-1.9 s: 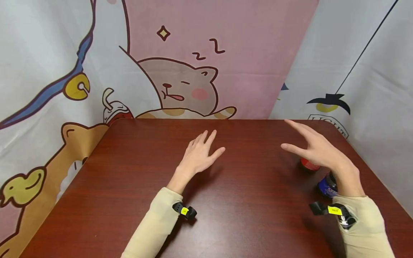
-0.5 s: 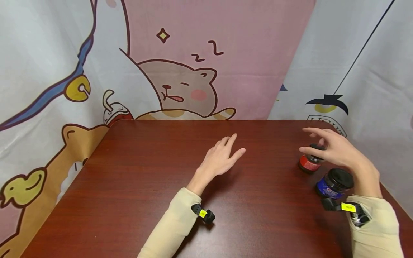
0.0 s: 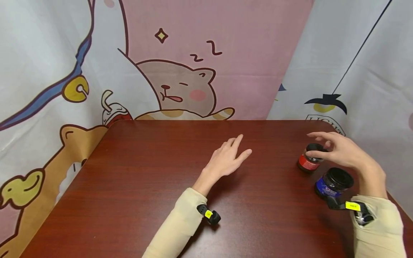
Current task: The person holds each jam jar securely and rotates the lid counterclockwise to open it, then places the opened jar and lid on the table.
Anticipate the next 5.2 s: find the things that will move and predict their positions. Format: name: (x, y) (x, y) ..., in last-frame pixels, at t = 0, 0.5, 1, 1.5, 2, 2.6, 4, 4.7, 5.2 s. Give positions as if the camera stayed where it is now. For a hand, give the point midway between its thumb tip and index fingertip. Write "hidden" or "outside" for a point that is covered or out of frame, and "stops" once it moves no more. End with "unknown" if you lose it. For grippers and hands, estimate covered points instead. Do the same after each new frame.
small glass jar with red label: (310, 160) (310, 160) (308, 160) (300, 160) (294, 161) (291, 163) (286, 155) (284, 152) (278, 152)
small black jar lid with white inside: (316, 149) (316, 150) (314, 150) (306, 151) (299, 152) (296, 153) (292, 146) (288, 142) (282, 141)
left hand: (251, 142) (257, 144) (264, 150) (275, 157) (281, 161) (288, 164) (295, 157) (293, 158) (289, 156)
right hand: (313, 146) (314, 152) (310, 152) (305, 154) (300, 155) (298, 158) (294, 150) (289, 148) (283, 145)

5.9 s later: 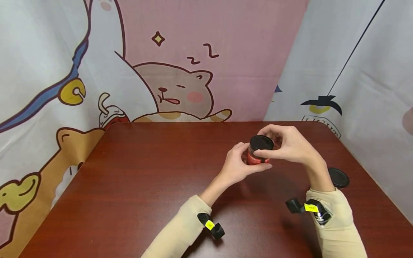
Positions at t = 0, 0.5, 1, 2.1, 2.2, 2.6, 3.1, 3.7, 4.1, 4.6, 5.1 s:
small glass jar with red label: (259, 153) (247, 154) (239, 154) (218, 156) (218, 156) (215, 155) stops
small black jar lid with white inside: (261, 143) (249, 144) (240, 144) (221, 147) (221, 147) stops
left hand: (269, 158) (258, 160) (248, 160) (228, 161) (228, 161) (226, 159) (223, 158) (223, 159) (224, 159) (224, 159) (224, 164)
right hand: (264, 146) (252, 148) (243, 148) (223, 152) (223, 152) (221, 150) (221, 147) (220, 146) (219, 147) stops

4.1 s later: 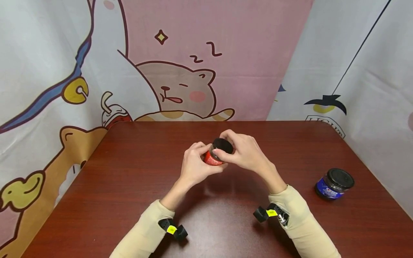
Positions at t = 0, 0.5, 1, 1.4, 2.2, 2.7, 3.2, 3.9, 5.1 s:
left hand: (227, 158) (227, 159) (227, 163) (227, 165) (226, 167) (227, 159) (226, 157) (228, 159) (229, 161)

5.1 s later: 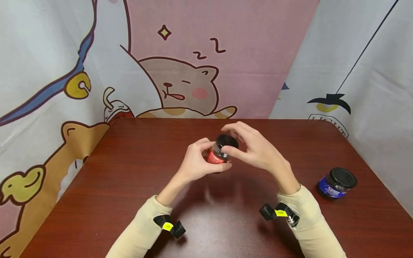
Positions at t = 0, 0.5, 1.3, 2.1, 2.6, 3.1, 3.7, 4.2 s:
small glass jar with red label: (219, 152) (218, 151) (218, 152) (218, 152) (216, 149) (214, 148) (210, 144) (206, 140)
small black jar lid with white inside: (227, 142) (226, 142) (227, 143) (226, 142) (226, 140) (227, 137) (229, 133) (226, 130)
left hand: (232, 159) (227, 157) (228, 159) (229, 158) (227, 157) (225, 154) (221, 149) (216, 145)
right hand: (226, 142) (227, 145) (227, 147) (226, 145) (227, 141) (229, 140) (232, 136) (229, 133)

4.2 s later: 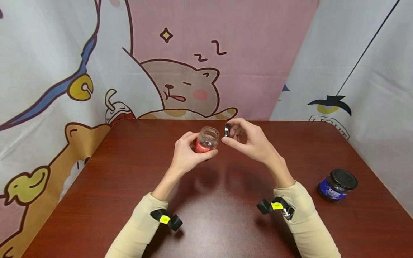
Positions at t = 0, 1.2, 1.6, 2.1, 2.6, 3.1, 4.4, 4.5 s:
small glass jar with red label: (206, 141) (196, 137) (193, 136) (191, 137) (188, 138) (188, 140) (185, 143) (185, 143)
small black jar lid with white inside: (227, 131) (221, 133) (218, 134) (216, 139) (214, 142) (213, 145) (210, 149) (209, 149)
left hand: (216, 145) (205, 140) (203, 139) (200, 140) (197, 141) (196, 144) (193, 146) (193, 146)
right hand: (230, 134) (224, 133) (222, 135) (221, 140) (218, 143) (216, 146) (215, 152) (215, 152)

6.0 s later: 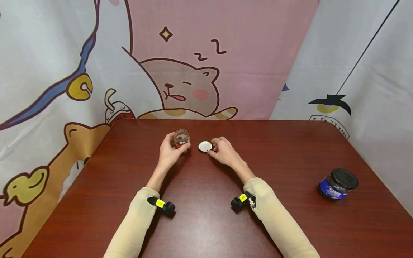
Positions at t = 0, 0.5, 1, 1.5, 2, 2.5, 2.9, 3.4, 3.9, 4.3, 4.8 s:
left hand: (187, 139) (185, 136) (185, 134) (184, 132) (182, 129) (188, 127) (199, 131) (211, 135) (222, 136) (227, 139) (238, 142)
right hand: (214, 147) (217, 144) (219, 143) (227, 140) (237, 139) (245, 140) (253, 139) (263, 139) (279, 141) (292, 145) (312, 149)

